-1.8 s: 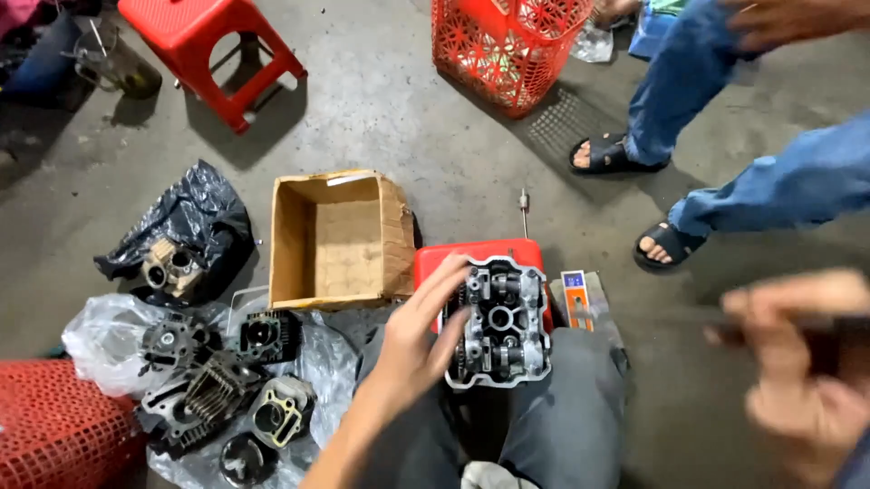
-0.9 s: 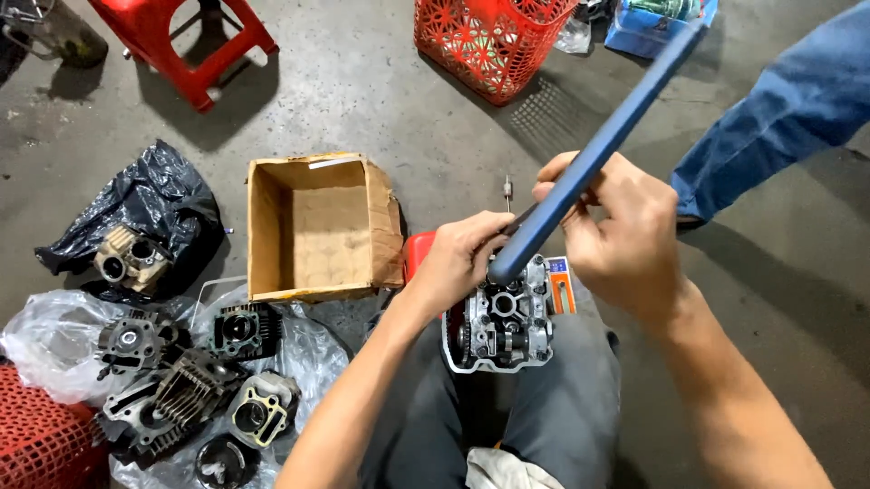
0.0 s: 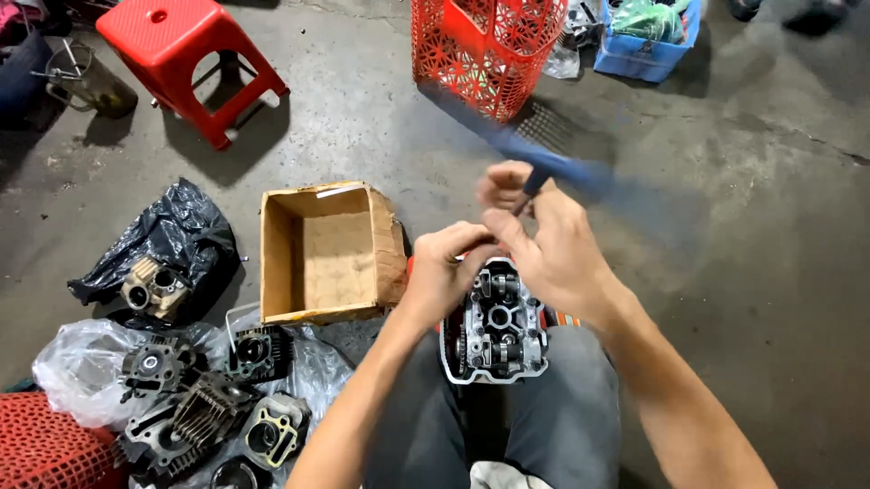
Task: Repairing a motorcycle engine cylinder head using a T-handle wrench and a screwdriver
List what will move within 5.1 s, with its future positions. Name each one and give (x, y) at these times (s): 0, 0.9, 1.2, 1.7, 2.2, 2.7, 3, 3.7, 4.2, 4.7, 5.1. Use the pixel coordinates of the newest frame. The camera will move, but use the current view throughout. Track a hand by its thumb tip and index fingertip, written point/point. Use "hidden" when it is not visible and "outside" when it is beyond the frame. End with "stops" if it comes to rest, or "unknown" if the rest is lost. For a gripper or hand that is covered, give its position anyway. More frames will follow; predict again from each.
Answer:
blue T-handle wrench: (541, 168) (520, 198) (528, 167) (508, 188) (506, 205) (504, 201) (602, 183) (613, 221) (607, 216) (616, 233) (606, 237)
left hand: (501, 250)/(497, 232) (509, 259)/(498, 239) (501, 258)/(495, 241) (487, 253)/(492, 258) (493, 254)/(487, 258) (495, 251)/(498, 251) (539, 278)/(550, 264) (567, 288)/(573, 282) (573, 302)/(575, 272) (565, 290)/(578, 275) (559, 288)/(564, 287)
right hand: (485, 210)/(491, 187) (485, 217)/(499, 207) (486, 222)/(492, 206) (480, 227)/(482, 198) (484, 226)/(494, 221) (505, 216)/(496, 211) (560, 243)/(560, 243) (575, 259)/(570, 257) (577, 269)/(585, 260) (582, 270)/(582, 253) (581, 269)/(579, 246)

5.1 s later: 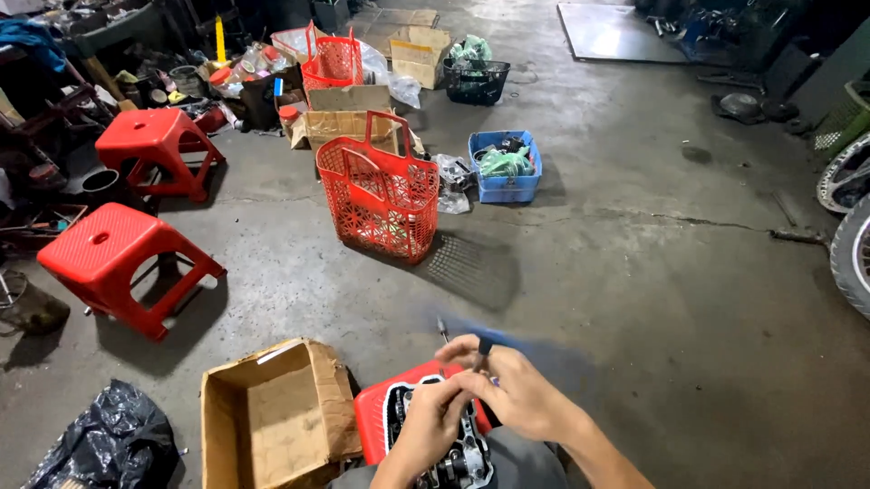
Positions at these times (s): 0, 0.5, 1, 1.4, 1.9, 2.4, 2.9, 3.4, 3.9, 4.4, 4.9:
blue T-handle wrench: (485, 344) (466, 351) (484, 357) (500, 336) (484, 341) (492, 349) (447, 350) (419, 360) (412, 365) (417, 342) (416, 343)
left hand: (469, 398)/(471, 395) (481, 402)/(473, 370) (467, 398)/(476, 385) (481, 395)/(480, 390) (470, 395)/(475, 386) (464, 402)/(471, 401) (427, 406)/(424, 395) (411, 411)/(415, 407) (423, 416)/(413, 379) (418, 404)/(414, 399) (421, 411)/(406, 374)
right hand: (467, 378)/(459, 359) (461, 381)/(477, 380) (462, 378)/(461, 359) (461, 381)/(467, 332) (466, 380)/(453, 345) (454, 376)/(449, 358) (412, 382)/(401, 361) (398, 397)/(381, 373) (400, 393)/(403, 384) (386, 393)/(387, 358) (388, 391)/(392, 369)

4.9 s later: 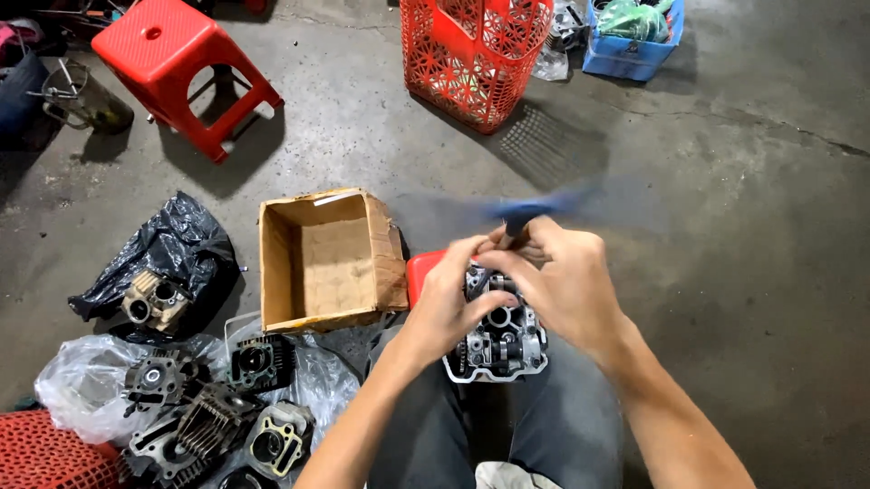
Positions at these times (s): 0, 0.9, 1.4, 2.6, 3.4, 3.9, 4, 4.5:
blue T-handle wrench: (518, 216) (499, 232) (603, 196) (603, 188) (637, 215) (632, 214) (621, 215) (617, 208)
left hand: (502, 290)/(494, 248) (486, 287)/(500, 277) (569, 253)/(561, 261) (556, 259)/(568, 253) (507, 280)/(518, 249) (460, 301)/(466, 263) (460, 300)/(468, 265) (472, 305)/(471, 270)
right hand: (481, 260)/(492, 238) (485, 283)/(485, 210) (570, 222)/(565, 206) (567, 229)/(561, 212) (571, 233)/(561, 222) (570, 235)/(561, 223) (575, 236)/(561, 221) (581, 229)/(562, 219)

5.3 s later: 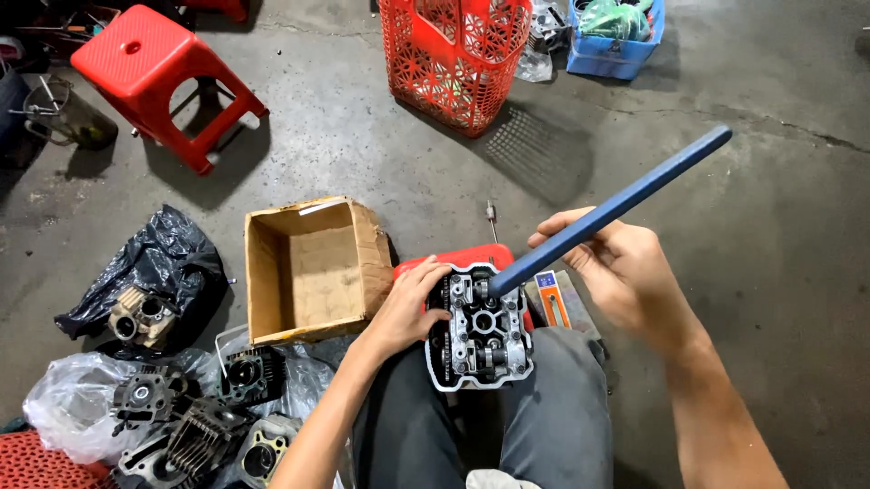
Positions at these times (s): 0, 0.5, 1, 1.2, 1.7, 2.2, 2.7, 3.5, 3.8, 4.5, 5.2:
blue T-handle wrench: (600, 217) (599, 217) (589, 206) (601, 202) (608, 214) (593, 207) (598, 179) (521, 295) (490, 290) (499, 295) (506, 297)
left hand: (449, 318)/(450, 267) (451, 316)/(451, 268) (553, 269)/(553, 259) (551, 263)/(555, 258) (548, 261)/(552, 258) (542, 260)/(548, 254) (526, 270)/(532, 259) (482, 338)/(491, 331) (478, 327)/(482, 323) (479, 336)/(485, 325) (483, 343)/(494, 324)
right hand: (562, 241)/(545, 229) (563, 243)/(543, 229) (531, 236)/(557, 211) (544, 246)/(559, 178) (531, 247)/(579, 191) (549, 229)/(546, 223) (550, 241)/(556, 198) (497, 325)/(498, 316) (495, 329)/(482, 308) (486, 333)/(486, 312) (487, 347)/(488, 308)

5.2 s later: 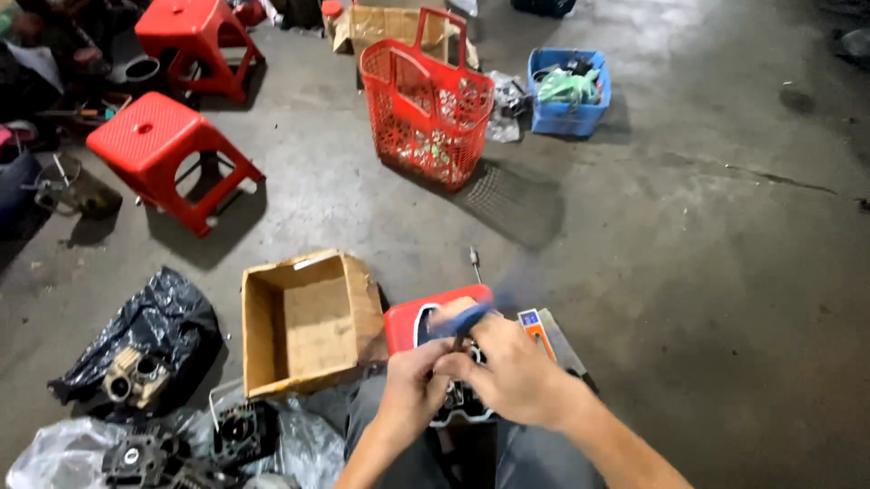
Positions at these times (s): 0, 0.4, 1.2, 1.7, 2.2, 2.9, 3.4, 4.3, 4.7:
blue T-handle wrench: (465, 322) (468, 343) (516, 317) (553, 357) (592, 371) (596, 352) (586, 374) (564, 373) (524, 338)
left hand: (450, 368)/(458, 350) (456, 373)/(459, 350) (482, 373)/(492, 366) (516, 392)/(524, 377) (533, 411)/(523, 363) (530, 422)/(537, 375) (521, 414)/(523, 381) (515, 408)/(525, 387) (473, 392)/(479, 378)
right hand: (446, 364)/(444, 329) (426, 385)/(446, 290) (487, 354)/(466, 328) (526, 382)/(515, 363) (536, 397)/(537, 382) (546, 395)/(546, 377) (516, 408)/(526, 368) (528, 439)/(533, 321) (486, 377)/(468, 348)

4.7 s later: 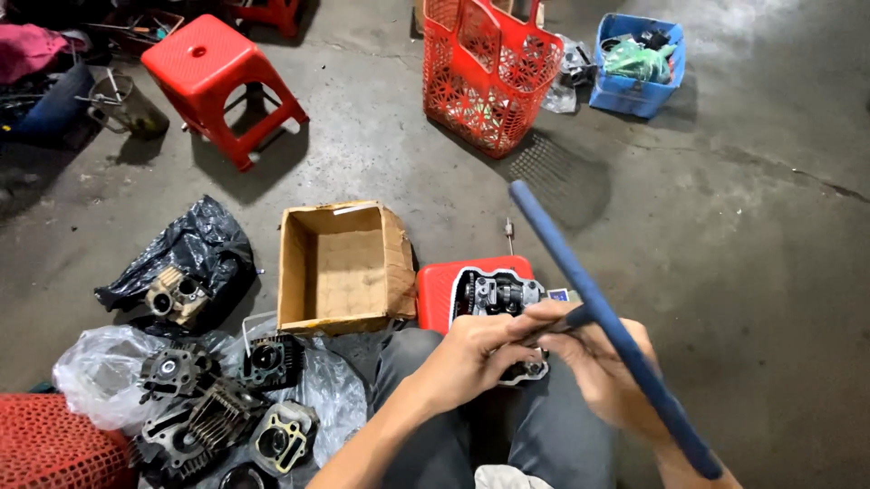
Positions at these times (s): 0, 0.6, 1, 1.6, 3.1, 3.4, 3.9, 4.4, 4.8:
blue T-handle wrench: (595, 311) (548, 344) (514, 353) (533, 339) (509, 345) (548, 355) (512, 343) (617, 300) (610, 297)
left hand: (529, 357)/(539, 344) (501, 364)/(504, 343) (511, 378)/(508, 330) (496, 366)/(519, 336) (484, 367)/(505, 347) (498, 370)/(509, 349) (504, 366)/(514, 359) (563, 321)/(579, 312) (573, 334)/(575, 312)
right hand: (548, 344)/(535, 312) (500, 366)/(511, 341) (496, 370)/(499, 338) (508, 372)/(487, 342) (504, 409)/(512, 274) (503, 386)/(504, 289) (535, 368)/(520, 339) (574, 313)/(567, 300) (572, 314)/(570, 310)

